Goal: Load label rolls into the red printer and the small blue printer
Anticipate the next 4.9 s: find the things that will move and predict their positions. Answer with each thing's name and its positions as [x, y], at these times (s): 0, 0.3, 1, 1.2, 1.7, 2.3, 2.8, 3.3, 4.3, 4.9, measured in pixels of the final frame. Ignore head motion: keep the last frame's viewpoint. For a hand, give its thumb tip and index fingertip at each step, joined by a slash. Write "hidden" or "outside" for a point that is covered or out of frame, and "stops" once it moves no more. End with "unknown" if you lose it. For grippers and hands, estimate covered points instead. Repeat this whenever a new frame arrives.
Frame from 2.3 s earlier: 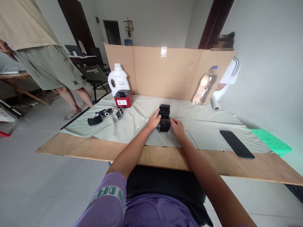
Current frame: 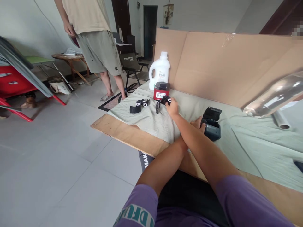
black label roll with white core: [158, 105] [158, 105] [161, 98] [168, 102] [205, 117] [213, 123] [210, 125] hidden hidden hidden
right hand: [167, 101]/[168, 98] [164, 106]/[166, 101] [159, 103]/[159, 98] [170, 103]/[171, 97] [215, 115]/[209, 111] [215, 121]/[212, 118] [212, 120]/[209, 118] [209, 122]/[215, 108] [212, 123]/[211, 119] [235, 123]/[224, 125]

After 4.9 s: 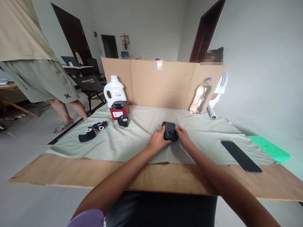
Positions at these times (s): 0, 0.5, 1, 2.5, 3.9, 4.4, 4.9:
small blue printer: [170, 131] [195, 117] hidden [198, 118] stops
red printer with black lid: [119, 110] [119, 110] [119, 110] [163, 118] [162, 126] stops
left hand: [171, 142]/[166, 126] [198, 124]/[191, 116] [194, 121]/[188, 116] [157, 120]/[154, 114] [156, 131]/[154, 123] [157, 132]/[154, 124] [158, 129]/[154, 126]
right hand: [176, 125]/[173, 128] [203, 110]/[199, 114] unknown

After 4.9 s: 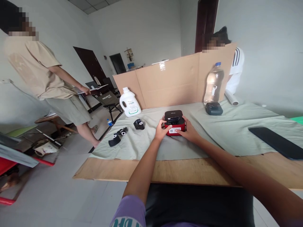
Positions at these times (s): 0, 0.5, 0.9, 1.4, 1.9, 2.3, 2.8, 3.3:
left hand: [171, 126]/[167, 123] [171, 124]/[167, 124] [170, 125]/[166, 122] [169, 124]/[167, 118] [166, 114]/[165, 108] [166, 108]/[168, 108] [174, 122]/[177, 121] [160, 112]/[158, 110]

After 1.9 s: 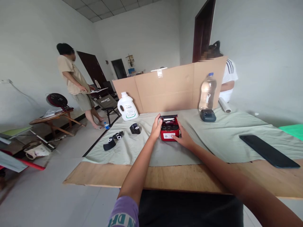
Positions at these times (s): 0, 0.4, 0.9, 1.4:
left hand: [161, 119]/[161, 114] [162, 114]/[164, 114] [170, 127]/[173, 127] [156, 118]/[154, 115]

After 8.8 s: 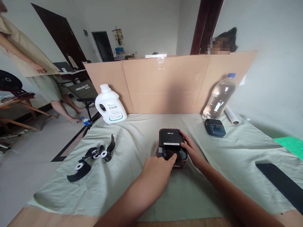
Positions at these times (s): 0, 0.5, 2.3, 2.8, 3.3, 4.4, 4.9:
small blue printer: [215, 127] [215, 127] [215, 127] [215, 127] [213, 126] [165, 160] [172, 162]
red printer with black lid: [172, 148] [173, 148] [122, 123] [119, 125] stops
left hand: [169, 167]/[175, 155] [159, 141]/[159, 130] [114, 121]/[115, 121] [108, 125]/[107, 125] [163, 172]/[168, 164] [155, 167]/[160, 155] [164, 155]/[163, 153]
right hand: [182, 141]/[179, 130] [183, 143]/[182, 130] [124, 131]/[131, 115] [143, 135]/[142, 124] [207, 126]/[223, 122] [158, 157]/[169, 140] [175, 143]/[172, 146]

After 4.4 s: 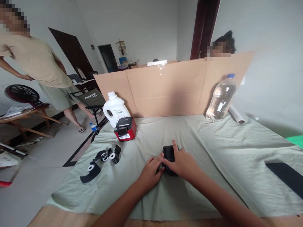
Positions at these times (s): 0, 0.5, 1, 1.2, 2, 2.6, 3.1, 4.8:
left hand: [161, 168]/[166, 156] [169, 156]/[168, 154] [167, 156]/[165, 157] [166, 157]/[165, 159] [166, 158]/[164, 160] [167, 157]/[166, 151] [164, 153]/[166, 147] unknown
right hand: [164, 158]/[173, 141] [180, 144]/[176, 147] [179, 144]/[174, 147] [178, 144]/[174, 147] [179, 143]/[174, 147] [181, 143]/[176, 143] [183, 143]/[180, 136] [130, 147]/[129, 145]

